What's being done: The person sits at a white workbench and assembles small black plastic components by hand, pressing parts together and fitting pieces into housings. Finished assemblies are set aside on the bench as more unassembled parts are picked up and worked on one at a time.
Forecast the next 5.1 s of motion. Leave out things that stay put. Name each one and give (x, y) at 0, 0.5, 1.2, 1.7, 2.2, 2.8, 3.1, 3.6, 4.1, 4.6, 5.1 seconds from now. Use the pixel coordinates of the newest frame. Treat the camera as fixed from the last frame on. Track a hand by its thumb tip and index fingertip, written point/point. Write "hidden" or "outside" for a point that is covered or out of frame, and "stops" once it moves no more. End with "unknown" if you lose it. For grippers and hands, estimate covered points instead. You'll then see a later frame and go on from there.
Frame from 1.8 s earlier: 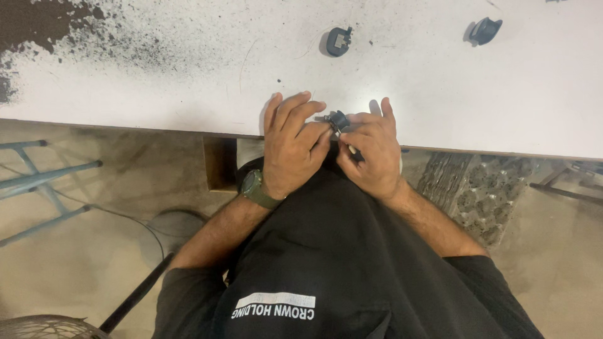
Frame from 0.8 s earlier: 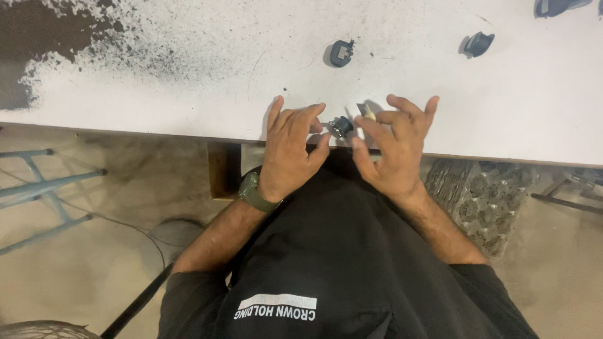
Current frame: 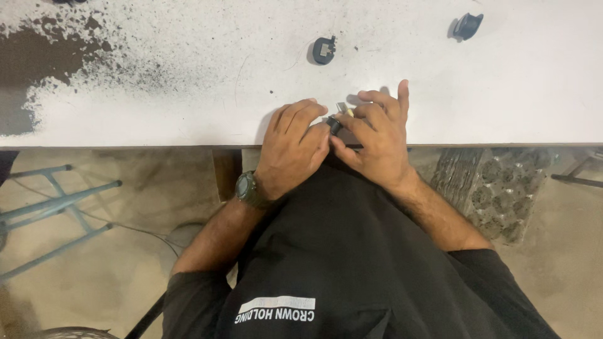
black plastic bobbin: (334, 124) (331, 125) (335, 125) (422, 55) stops
black plastic bobbin: (323, 51) (323, 51) (323, 51) (329, 47) (332, 116) (343, 121) (337, 121) stops
small knife with taped handle: (346, 111) (353, 108) (354, 152) (379, 99) (353, 98) (358, 105) (356, 106) (360, 104) (354, 142) (353, 147) (347, 147)
left hand: (326, 133)/(326, 127) (315, 132)/(311, 128) (326, 139)/(320, 135) (324, 54)/(336, 2) (338, 130)/(326, 106) (336, 119)/(330, 118) (311, 132)/(303, 113) (327, 137)/(323, 133) (327, 136)/(326, 132) (331, 131)/(329, 129) (326, 132)/(326, 127)
right hand: (334, 138)/(339, 118) (342, 136)/(344, 119) (341, 140)/(341, 136) (385, 117)/(377, 109) (341, 136)/(342, 110) (339, 134)/(348, 115) (338, 136)/(349, 116) (342, 133)/(352, 115) (346, 140)/(348, 132) (344, 142)/(345, 135) (346, 142)/(344, 142)

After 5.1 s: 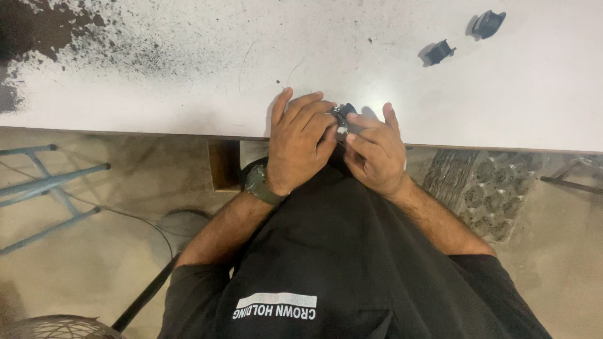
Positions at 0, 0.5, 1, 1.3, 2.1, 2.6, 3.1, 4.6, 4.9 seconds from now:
small knife with taped handle: (352, 143) (358, 142) (366, 95) (363, 103) (361, 144) (362, 147) (362, 148) (268, 159) (368, 118)
round black stator with metal hub: hidden hidden hidden hidden hidden hidden hidden (98, 6) (226, 41)
left hand: (332, 127)/(333, 121) (329, 126)/(330, 121) (326, 121)/(326, 115) (339, 127)/(339, 115) (333, 126)/(326, 123) (333, 126)/(327, 123) (335, 129)/(328, 125) outside (330, 68)/(328, 4)
right hand: (352, 137)/(351, 138) (352, 131)/(351, 128) (347, 121)/(358, 103) (345, 131)/(355, 115) (351, 135)/(355, 130) (352, 137)/(354, 133) (351, 138)/(354, 134) (271, 163)/(275, 154) (367, 125)/(371, 116)

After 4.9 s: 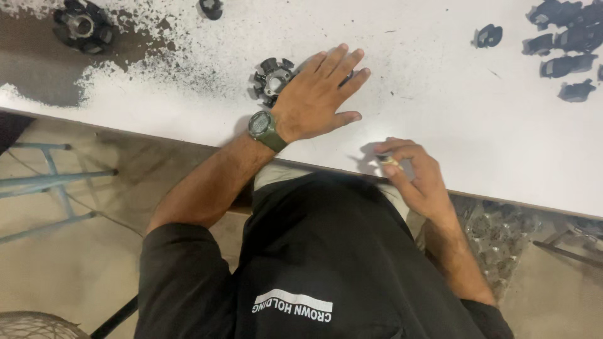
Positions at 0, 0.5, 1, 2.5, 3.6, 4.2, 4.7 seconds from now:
small knife with taped handle: (388, 161) (431, 154) (439, 152) (403, 146) (387, 179) (389, 187) (388, 187)
round black stator with metal hub: (274, 81) (221, 72) (163, 63) stops
black plastic bobbin: (347, 76) (361, 85) (393, 126) (394, 163) (382, 160) stops
black plastic bobbin: (211, 8) (211, 8) (372, 95) (351, 101) stops
left hand: (356, 115)/(362, 65) (243, 59)/outside (384, 128)/(387, 97) (381, 178)/(391, 153) (367, 172)/(370, 160) (367, 167)/(369, 162) (366, 165)/(366, 161)
right hand: (386, 167)/(391, 159) (431, 160)/(435, 156) (437, 158)/(442, 154) (386, 177)/(397, 156) (382, 182)/(396, 173) (381, 178)/(385, 173) (380, 177)/(384, 174)

